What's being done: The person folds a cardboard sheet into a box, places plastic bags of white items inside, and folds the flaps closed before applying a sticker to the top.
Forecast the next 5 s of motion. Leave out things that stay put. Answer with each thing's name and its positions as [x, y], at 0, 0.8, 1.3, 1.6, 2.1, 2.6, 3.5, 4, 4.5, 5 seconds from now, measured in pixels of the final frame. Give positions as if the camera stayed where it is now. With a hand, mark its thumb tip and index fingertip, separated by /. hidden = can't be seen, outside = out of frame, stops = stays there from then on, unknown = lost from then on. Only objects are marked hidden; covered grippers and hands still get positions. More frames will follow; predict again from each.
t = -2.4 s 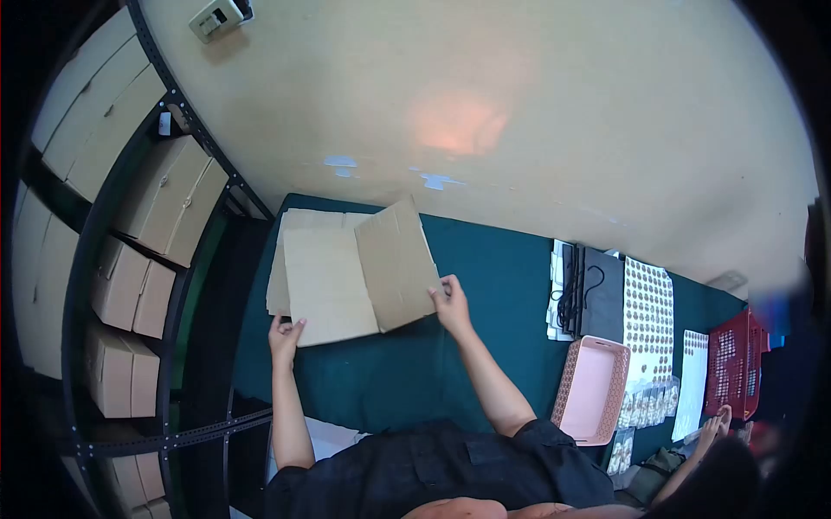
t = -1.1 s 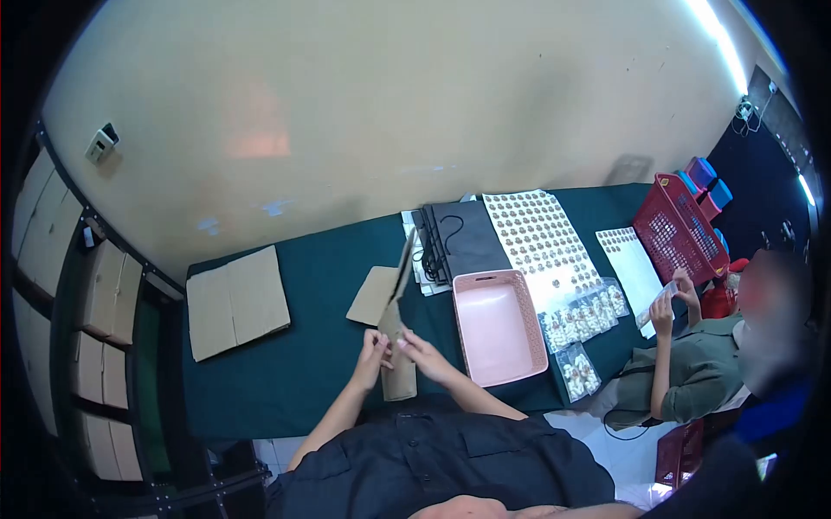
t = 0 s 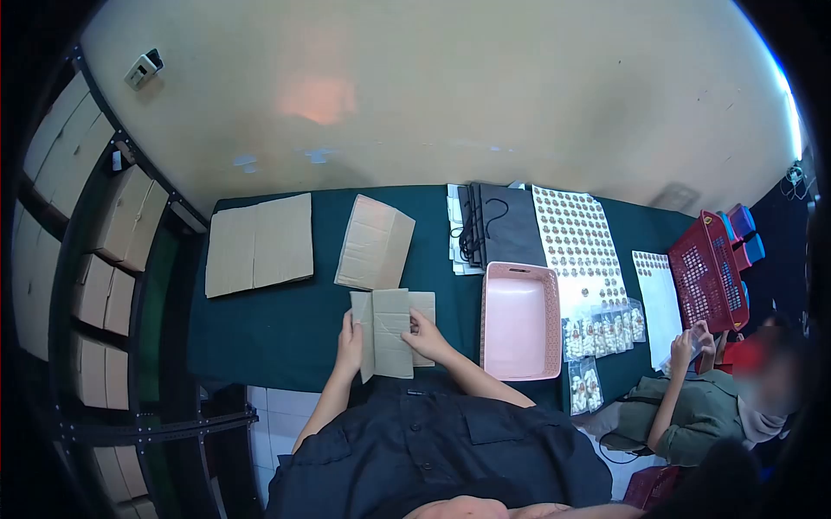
brown cardboard box: [383, 292] [392, 270] [395, 311] [402, 303] [407, 313] [408, 314] [392, 301] [421, 299] [393, 317] [383, 329]
left hand: [361, 318]/[357, 307] [300, 296]/[275, 275] [323, 279]/[318, 268] [365, 277]/[326, 257] [340, 337]/[367, 323] [354, 385]/[371, 340] [347, 311]/[337, 274] [428, 308]/[415, 257] [407, 287]/[410, 260] [384, 292]/[382, 279]
right hand: [395, 333]/[397, 307] [492, 299]/[500, 278] [437, 362]/[429, 359] [433, 308]/[423, 286] [470, 275]/[464, 253] [481, 281]/[483, 263] [421, 292]/[442, 270] [465, 305]/[471, 301] [442, 330]/[441, 297] [443, 365]/[423, 331]

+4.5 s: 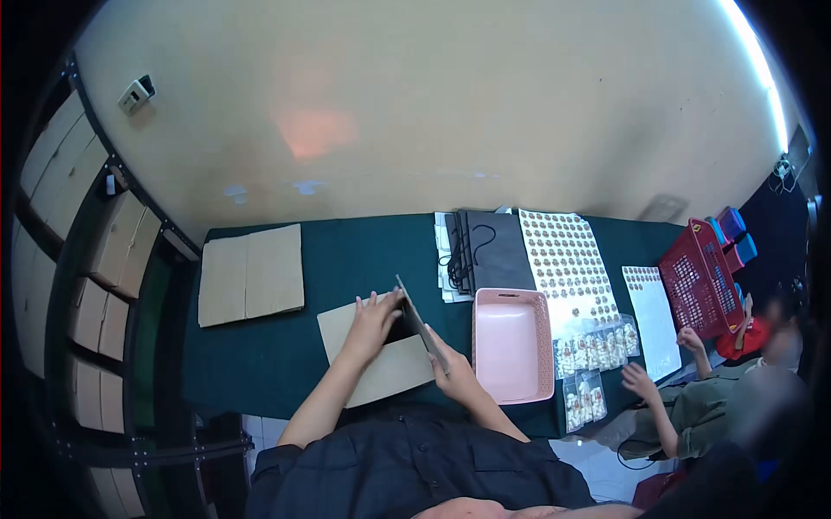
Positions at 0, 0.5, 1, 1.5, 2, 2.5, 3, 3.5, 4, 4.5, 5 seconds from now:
brown cardboard box: [383, 348] [374, 360] [373, 360] [367, 354] [370, 351] [367, 353] [360, 287] [368, 324] [374, 330] [379, 348] [383, 334]
left hand: [397, 317]/[399, 291] [374, 323]/[372, 310] [383, 354]/[380, 318] [362, 322]/[362, 315] [370, 323]/[373, 314] [360, 347]/[358, 323] [284, 356]/[294, 315] [324, 365]/[324, 335] [312, 363]/[296, 337] [368, 393]/[346, 349] [369, 375]/[360, 368]
right hand: [432, 359]/[430, 327] [434, 393]/[413, 360] [388, 355]/[397, 308] [418, 361]/[400, 326] [381, 372]/[386, 339] [413, 324]/[421, 308] [461, 299]/[440, 279] [426, 330]/[418, 318] [444, 341]/[456, 315] [412, 384]/[426, 334] [422, 374]/[425, 363]

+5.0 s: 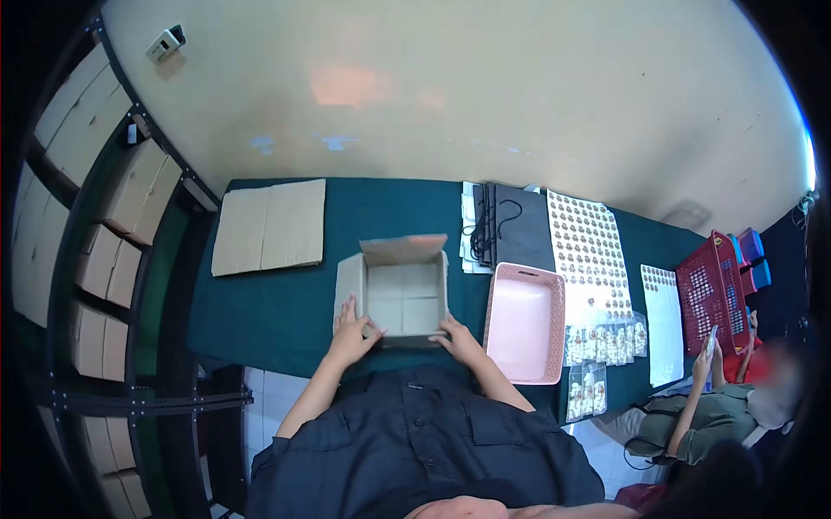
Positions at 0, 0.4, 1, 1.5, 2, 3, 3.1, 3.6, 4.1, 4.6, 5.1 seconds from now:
brown cardboard box: [400, 296] [409, 319] [413, 313] [397, 318] [395, 306] stops
small stack of bags of white items: [586, 392] [586, 392] [586, 392] [586, 392] [586, 392] [576, 397] [578, 395] [527, 312] [538, 323] stops
left hand: [381, 337]/[372, 329] [397, 298]/[406, 274] [380, 318]/[378, 283] [357, 321]/[364, 290] [356, 295]/[368, 271] [575, 407]/[561, 397] [581, 407]/[566, 390] [534, 328]/[519, 308] [553, 338]/[549, 308] [578, 362]/[568, 363] [573, 339]/[568, 334]
right hand: [434, 341]/[439, 331] [449, 369]/[453, 363] [445, 365]/[446, 356] [432, 347]/[441, 324] [432, 338]/[442, 318] [578, 399]/[581, 393] [578, 396]/[579, 390] [582, 347]/[585, 334] [563, 360]/[582, 339] [578, 363]/[590, 347] [577, 371]/[591, 349]

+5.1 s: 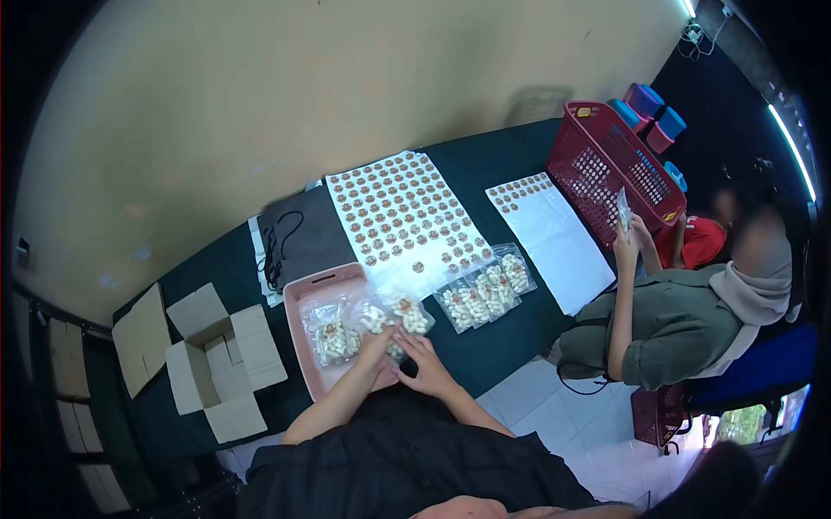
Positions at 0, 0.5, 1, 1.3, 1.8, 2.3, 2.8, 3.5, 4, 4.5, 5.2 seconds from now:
bunch of clear bags of white items: [393, 318] [337, 318] hidden hidden hidden hidden hidden hidden hidden hidden hidden
bunch of clear bags of white items: [465, 302] [464, 290] [357, 323] [336, 321] hidden hidden hidden hidden hidden hidden hidden
bunch of clear bags of white items: [495, 287] [495, 287] [495, 287] [488, 285] [357, 327] [328, 328] hidden hidden hidden hidden hidden
clear bag of white items: [514, 270] [514, 270] [514, 270] [514, 270] [514, 270] [514, 275] [353, 335] hidden hidden hidden hidden
clear zip bag of white items: hidden hidden hidden hidden hidden hidden hidden [195, 390] [164, 379] [175, 353] [165, 371]
left hand: [397, 325]/[395, 320] [336, 327]/[303, 311] [352, 322]/[351, 313] [342, 347]/[330, 334] [370, 330]/[365, 315] [335, 336]/[322, 325] [323, 336]/[292, 319] [211, 397]/[212, 382] [172, 378]/[177, 366] [191, 364]/[187, 348] [169, 373]/[177, 361]
right hand: [402, 366]/[403, 335] [456, 318]/[460, 301] [386, 361]/[382, 344] [480, 307]/[501, 284] [388, 352]/[390, 324] [498, 293]/[510, 279] [377, 355]/[369, 336] [213, 385]/[218, 369] [178, 375]/[180, 369] [185, 344]/[188, 343] [182, 350]/[185, 344]

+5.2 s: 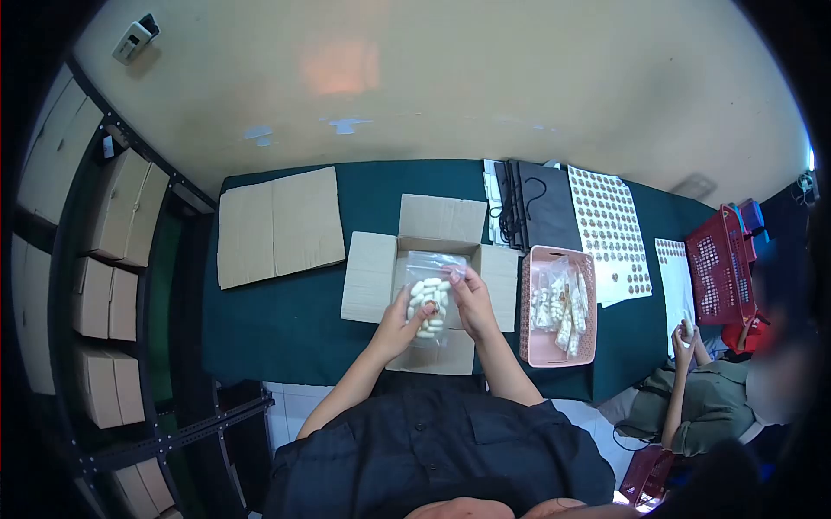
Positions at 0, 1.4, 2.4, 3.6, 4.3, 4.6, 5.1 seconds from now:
clear zip bag of white items: [431, 298] [447, 312] [416, 291] [404, 305] stops
clear zip bag of white items: hidden hidden hidden [560, 305] [500, 337] [515, 336] [524, 352]
left hand: [422, 299]/[419, 283] [426, 303]/[435, 296] [401, 309]/[399, 281] [472, 362]/[477, 338] [496, 342]/[497, 340] [526, 354]/[518, 342] [530, 360]/[522, 346]
right hand: [451, 277]/[442, 268] [467, 291]/[460, 298] [423, 289]/[424, 291] [553, 322]/[562, 309] [516, 342]/[501, 334] [532, 334]/[519, 327] [544, 336]/[533, 331]

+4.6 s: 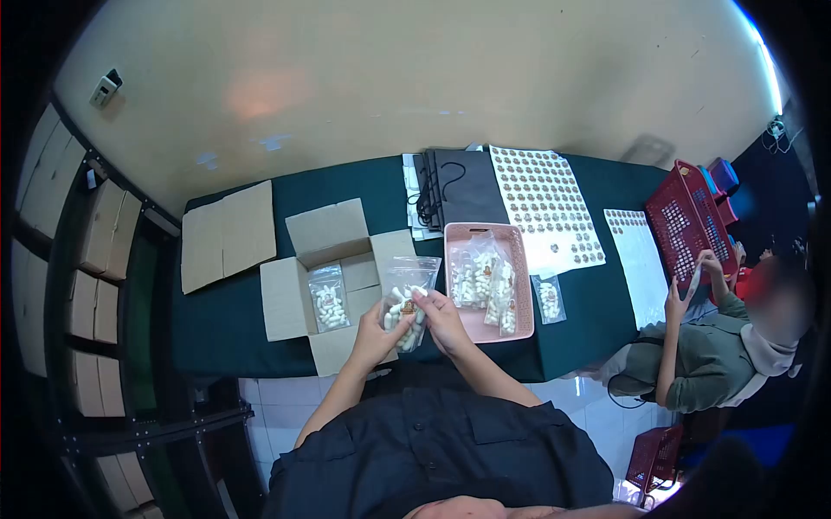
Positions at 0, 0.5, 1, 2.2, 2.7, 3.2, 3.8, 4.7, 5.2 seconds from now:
clear zip bag of white items: [408, 302] [423, 320] [350, 328] [316, 306] [306, 313] [346, 290] [356, 273] stops
clear zip bag of white items: hidden hidden hidden hidden hidden hidden [459, 270] [422, 249] [409, 278]
left hand: [410, 315]/[405, 305] [422, 324]/[417, 312] [339, 304]/[340, 300] [293, 298]/[309, 302] [265, 278]/[286, 271] [332, 346]/[335, 326] [344, 323]/[346, 304] [430, 269]/[422, 250] [416, 280]/[412, 267]
right hand: [416, 295]/[406, 291] [434, 298]/[426, 295] [360, 301]/[350, 306] [334, 287]/[328, 297] [306, 309]/[299, 304] [346, 316]/[351, 294] [449, 275]/[455, 260] [429, 286]/[427, 260] [416, 277]/[408, 267]

